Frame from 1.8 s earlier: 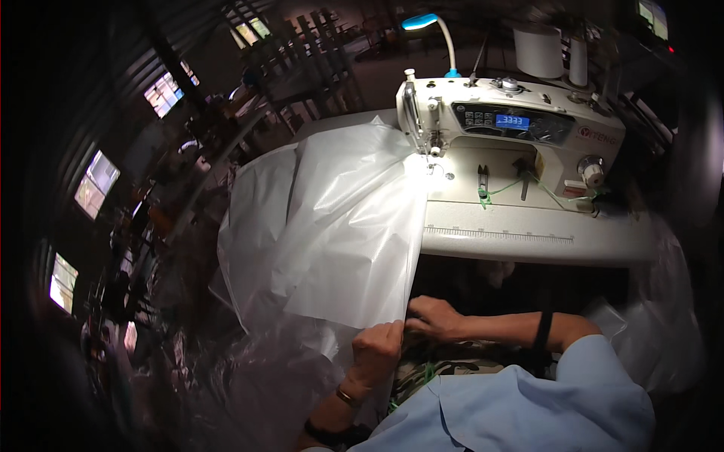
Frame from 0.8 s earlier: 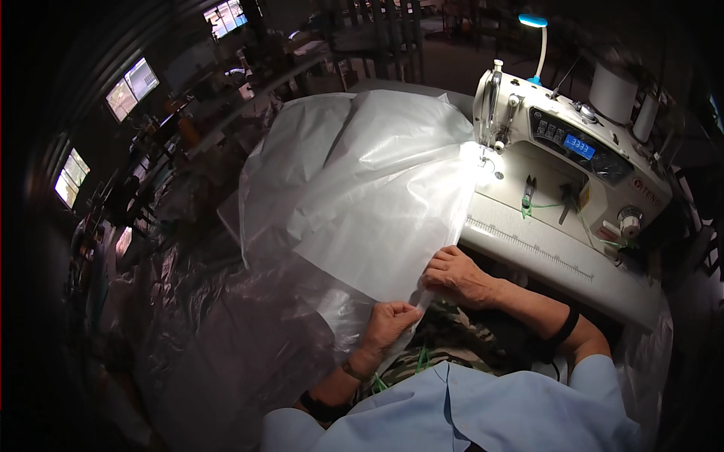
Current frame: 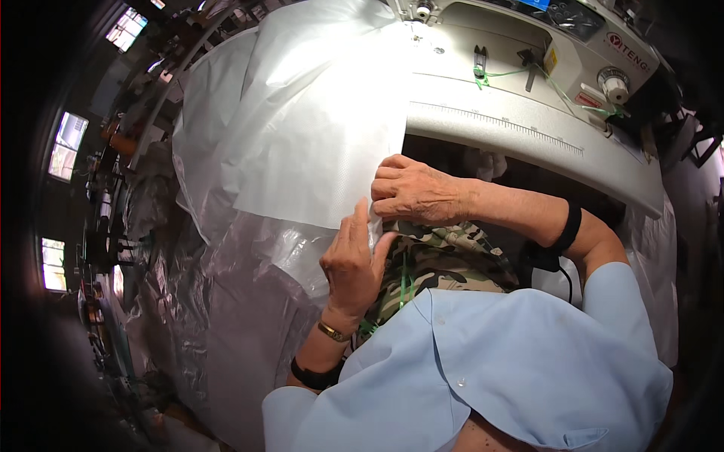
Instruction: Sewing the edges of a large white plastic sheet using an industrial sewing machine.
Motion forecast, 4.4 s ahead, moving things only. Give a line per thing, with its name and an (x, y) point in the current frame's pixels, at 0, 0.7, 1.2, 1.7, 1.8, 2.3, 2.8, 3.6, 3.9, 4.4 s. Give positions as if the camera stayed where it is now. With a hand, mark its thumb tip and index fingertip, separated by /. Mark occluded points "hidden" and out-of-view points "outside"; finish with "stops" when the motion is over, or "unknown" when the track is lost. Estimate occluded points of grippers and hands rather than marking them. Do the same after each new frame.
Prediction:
large white plastic sheet: (300, 141) (301, 137) (296, 144) (306, 134) (310, 129) (305, 112) (300, 113) (288, 110) (279, 93) (272, 81)
left hand: (383, 232)/(370, 210) (364, 221)/(364, 192) (357, 224)/(364, 199) (365, 222)/(374, 209) (375, 219)/(381, 214) (375, 189)/(373, 190) (383, 159)/(381, 159) (385, 117)/(389, 112) (387, 103)/(390, 95) (366, 109)/(372, 102)
right hand: (391, 219)/(388, 214) (370, 192)/(388, 170) (382, 156)/(398, 126) (389, 112)/(401, 84) (385, 99)/(402, 72) (394, 86)/(420, 74) (397, 88)/(416, 63) (405, 168)/(409, 159) (334, 180)/(326, 167) (311, 171)/(309, 164)

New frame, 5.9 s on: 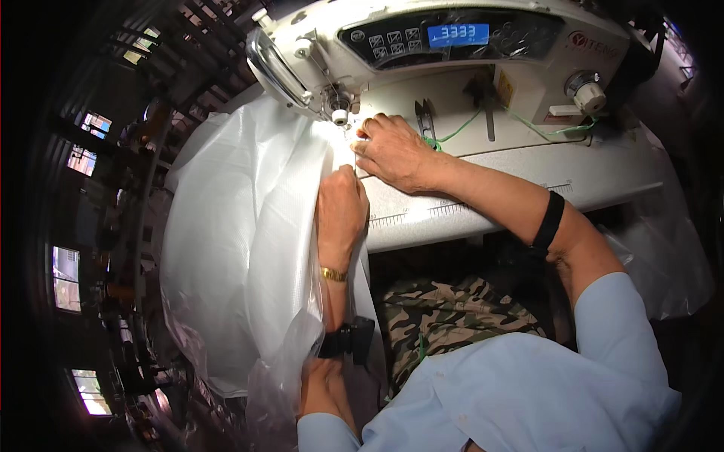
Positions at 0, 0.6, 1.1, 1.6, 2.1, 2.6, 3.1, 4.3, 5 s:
large white plastic sheet: (249, 243) (249, 251) (245, 246) (240, 245) (236, 250) (239, 241) (242, 250) (245, 245) (275, 290)
left hand: (355, 176)/(352, 181) (351, 211)/(349, 197) (343, 177)/(342, 165) (342, 166)/(340, 162) (340, 160)/(339, 155) (340, 158)/(336, 164) (342, 175)/(339, 174) (349, 164)/(340, 161) (400, 324)/(371, 303)
right hand: (360, 161)/(361, 150) (356, 161)/(352, 159) (354, 164)/(350, 154) (354, 165)/(351, 157) (354, 158)/(353, 148) (349, 120)/(356, 117) (349, 116)/(350, 109) (374, 175)/(380, 157) (385, 195)/(390, 179)

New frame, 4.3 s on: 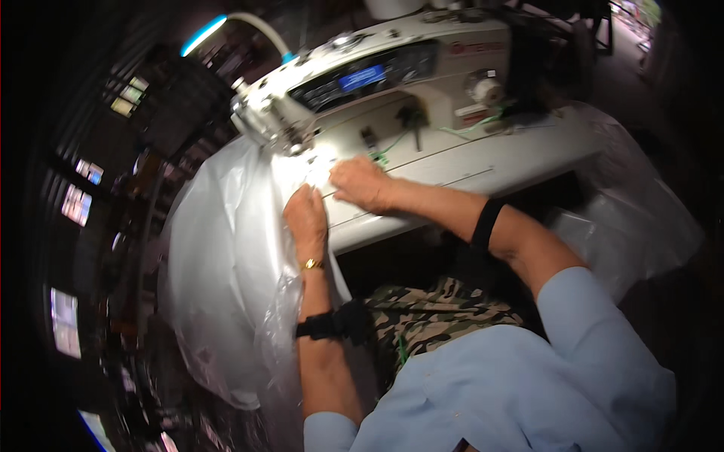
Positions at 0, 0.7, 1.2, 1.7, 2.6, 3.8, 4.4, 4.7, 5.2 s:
large white plastic sheet: (238, 266) (263, 298) (259, 300) (265, 310) (295, 340) (296, 318) (306, 321) (329, 322) (338, 326)
left hand: (316, 194)/(309, 193) (374, 324)/(345, 305) (321, 343)/(296, 331) (295, 348)/(281, 333) (301, 370)/(296, 354) (352, 364)/(343, 339) (267, 395)/(258, 386) (256, 440)/(241, 437) outside
right hand: (337, 200)/(340, 185) (344, 212)/(348, 200) (348, 212)/(349, 201) (356, 327)/(341, 330) (424, 291)/(409, 260) (380, 301)/(380, 303) (480, 223)/(474, 230) (578, 181)/(571, 179) (556, 173)/(557, 174)

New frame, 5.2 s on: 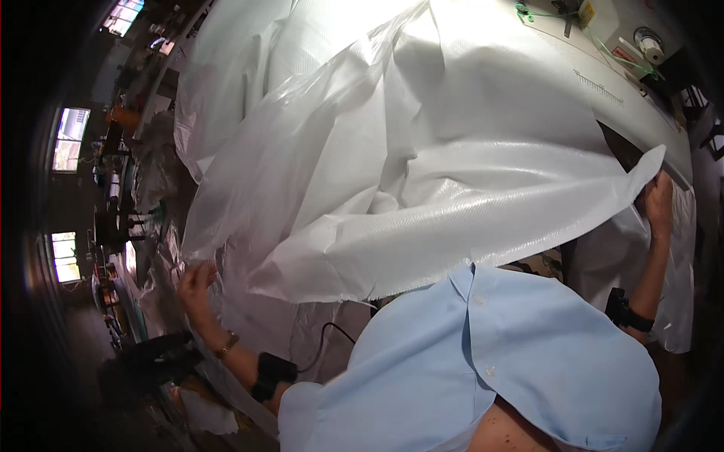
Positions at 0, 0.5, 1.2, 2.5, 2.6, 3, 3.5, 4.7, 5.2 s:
large white plastic sheet: (362, 158) (367, 152) (318, 101) (303, 67) (303, 69) (289, 65) (296, 68) (274, 4) (289, 27)
left hand: (207, 281)/(210, 274) (354, 240)/(345, 208) (429, 171)/(431, 158) (356, 85)/(338, 57) (347, 80)/(329, 53) (289, 87)/(265, 67) (252, 128)/(225, 116) (308, 62)/(297, 35) (279, 101)/(265, 75)
right hand: (651, 167)/(648, 169) (643, 155)/(643, 156) (385, 31)/(384, 44) (384, 75)/(376, 63) (389, 64)/(384, 54) (384, 60)/(372, 33) (384, 59)/(383, 20) (337, 81)/(329, 59) (292, 54)/(292, 37)

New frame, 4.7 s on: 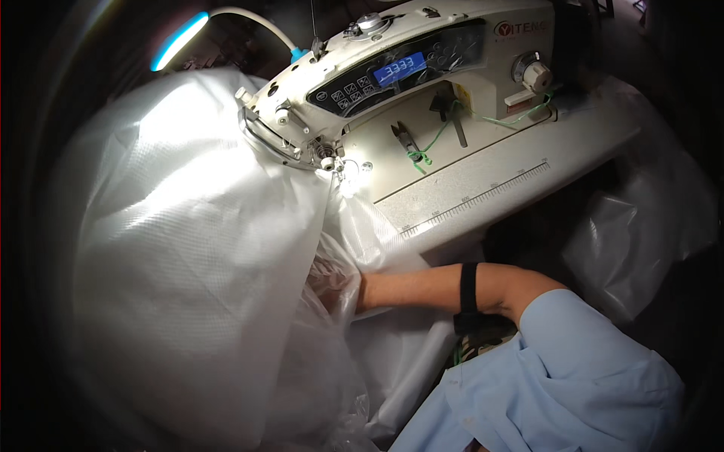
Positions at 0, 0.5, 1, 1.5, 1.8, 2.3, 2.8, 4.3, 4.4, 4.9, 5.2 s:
large white plastic sheet: (238, 260) (262, 271) (281, 292) (289, 298) (293, 300) (285, 307) (291, 308) (307, 327) (307, 327) (307, 323) (304, 318)
left hand: (297, 297)/(274, 280) (295, 331)/(271, 317) (419, 353)/(397, 341) (373, 417)/(377, 418) (383, 413)/(385, 411) (303, 306)/(295, 304) (275, 320)/(272, 333) (399, 312)/(391, 306) (396, 312)/(392, 307) (383, 319)/(385, 321) (380, 324)/(382, 327)
right hand: (327, 295)/(308, 280) (280, 296)/(270, 279) (401, 316)/(397, 302) (391, 323)/(390, 327) (439, 317)/(449, 319) (335, 271)/(333, 251) (318, 229)/(317, 237) (417, 349)/(419, 342) (415, 339)/(420, 336) (403, 319)/(409, 326) (410, 308)/(413, 309)

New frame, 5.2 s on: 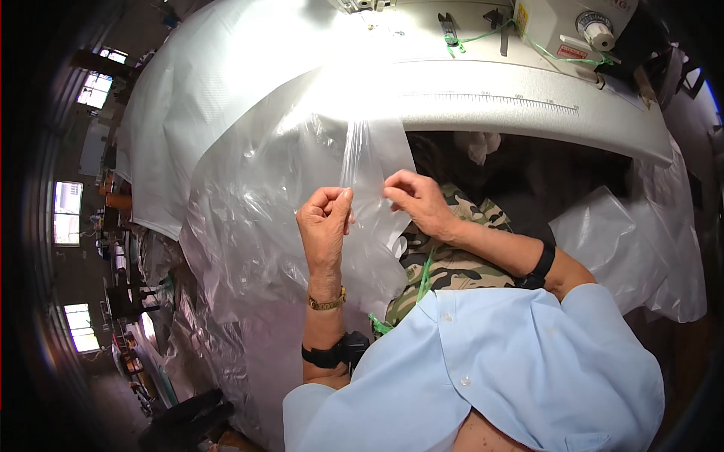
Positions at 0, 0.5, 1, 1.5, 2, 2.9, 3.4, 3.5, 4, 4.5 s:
large white plastic sheet: (271, 158) (270, 151) (260, 162) (251, 173) (259, 173) (264, 164) (270, 139) (265, 130) (257, 115) (256, 126)
left hand: (348, 189)/(349, 195) (369, 198)/(372, 200) (381, 213)/(378, 217) (364, 229)/(363, 220) (373, 253)/(376, 218) (376, 243)/(365, 217) (404, 237)/(407, 216) (398, 231)/(399, 211) (365, 148)/(367, 138) (392, 117)/(368, 72)
right hand: (385, 190)/(387, 194) (384, 216)/(394, 221) (383, 302)/(398, 295) (388, 175)/(389, 161) (383, 74)/(358, 65) (369, 55)/(361, 54) (371, 70)/(378, 60) (374, 75)/(379, 62) (366, 113)/(357, 61) (363, 66)/(350, 54)

